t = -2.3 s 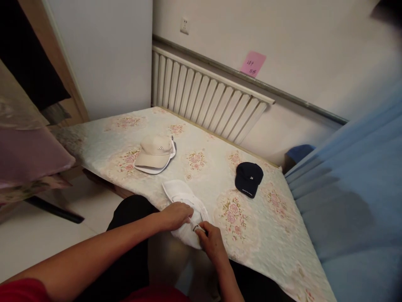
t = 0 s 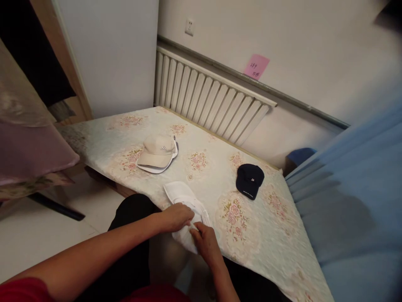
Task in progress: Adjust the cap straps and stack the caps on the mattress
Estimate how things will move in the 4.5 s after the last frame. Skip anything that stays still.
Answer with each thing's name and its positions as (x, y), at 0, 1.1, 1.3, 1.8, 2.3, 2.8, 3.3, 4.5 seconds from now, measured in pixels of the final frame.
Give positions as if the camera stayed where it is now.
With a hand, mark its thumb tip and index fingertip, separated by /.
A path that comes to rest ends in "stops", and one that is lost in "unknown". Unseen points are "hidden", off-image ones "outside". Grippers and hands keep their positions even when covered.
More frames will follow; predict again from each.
left hand: (189, 224)/(187, 223) (186, 221)/(187, 223) (187, 222)/(187, 223) (187, 225)/(187, 224) (187, 224)/(187, 224) (187, 224)/(188, 223) (189, 223)/(188, 223) (177, 201)/(169, 207)

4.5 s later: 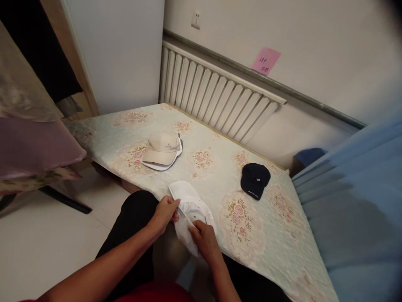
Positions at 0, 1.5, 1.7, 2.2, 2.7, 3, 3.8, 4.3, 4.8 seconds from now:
white baseball cap with dark logo: (192, 217) (211, 202) (211, 200) (212, 198) (212, 198) (212, 198) (216, 200) (222, 202) (225, 202)
left hand: (182, 199)/(174, 204) (199, 220)/(204, 222) (194, 208)/(197, 208) (193, 199)/(196, 195) (193, 197)/(197, 193) (194, 198)/(196, 193) (200, 197)/(203, 194) (206, 199)/(209, 196) (197, 192)/(208, 191)
right hand: (191, 226)/(190, 234) (228, 206)/(226, 197) (227, 208)/(226, 198) (231, 207)/(226, 199) (227, 206)/(223, 199) (228, 206)/(223, 200) (223, 206)/(225, 195) (219, 208)/(225, 196) (227, 207)/(237, 196)

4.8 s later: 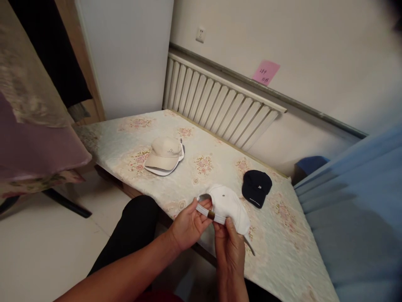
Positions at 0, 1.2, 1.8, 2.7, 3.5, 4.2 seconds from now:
white baseball cap with dark logo: (226, 209) (229, 205) (228, 205) (230, 204) (234, 207) (225, 201)
left hand: (199, 199)/(209, 198) (203, 198)/(212, 197) (202, 195)/(210, 194) (214, 195)/(222, 190) (217, 198)/(225, 193) (209, 189)/(217, 185)
right hand: (228, 215)/(239, 204) (243, 216)/(243, 204) (239, 216)/(243, 206) (250, 221)/(241, 210) (246, 218)/(241, 212) (236, 214)/(242, 204)

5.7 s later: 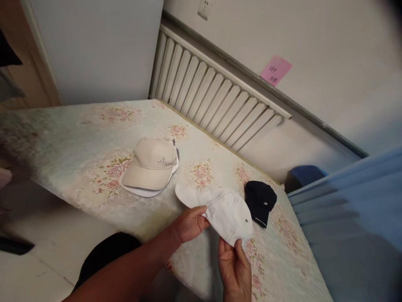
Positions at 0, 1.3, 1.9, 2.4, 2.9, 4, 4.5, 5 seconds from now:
left hand: (207, 208)/(215, 200) (210, 215)/(217, 205) (210, 217)/(217, 207) (211, 217)/(218, 208) (211, 217)/(218, 208) (211, 218)/(218, 209) (211, 218)/(219, 209) (213, 219)/(222, 214)
right hand: (239, 236)/(243, 226) (230, 239)/(234, 230) (227, 238)/(230, 229) (226, 239)/(230, 230) (224, 238)/(228, 229) (224, 241)/(225, 232) (224, 240)/(225, 232) (221, 236)/(221, 226)

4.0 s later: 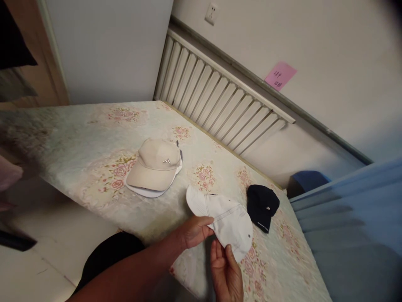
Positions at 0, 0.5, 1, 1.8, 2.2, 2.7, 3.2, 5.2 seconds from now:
white baseball cap with dark logo: (225, 221) (225, 221) (226, 221) (232, 224) (233, 225) (233, 229) (230, 234) (230, 244)
left hand: (215, 221)/(222, 212) (215, 221)/(223, 212) (217, 221)/(226, 217) (213, 216)/(223, 205) (214, 216)/(228, 210) (196, 196)/(224, 206) (197, 197)/(226, 213) (220, 234)/(225, 227)
right hand: (227, 244)/(229, 236) (227, 244)/(229, 235) (225, 239)/(224, 229) (231, 241)/(234, 233) (232, 239)/(240, 229) (236, 245)/(243, 233) (241, 247)/(240, 235) (231, 262)/(233, 247)

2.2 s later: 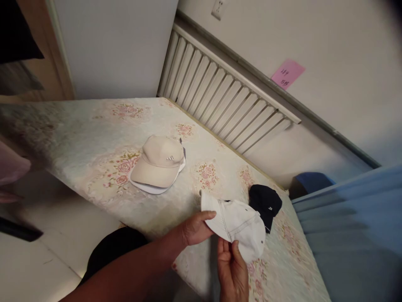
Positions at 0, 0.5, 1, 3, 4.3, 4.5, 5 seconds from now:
white baseball cap with dark logo: (236, 224) (235, 228) (233, 232) (232, 242) stops
left hand: (217, 215)/(232, 209) (200, 194)/(227, 205) (201, 195)/(230, 212) (223, 232)/(228, 225) stops
right hand: (234, 238)/(242, 228) (238, 244)/(245, 232) (243, 246)/(242, 234) (233, 260)/(234, 246) (233, 252)/(230, 241) (231, 255)/(230, 243) (231, 259)/(231, 245)

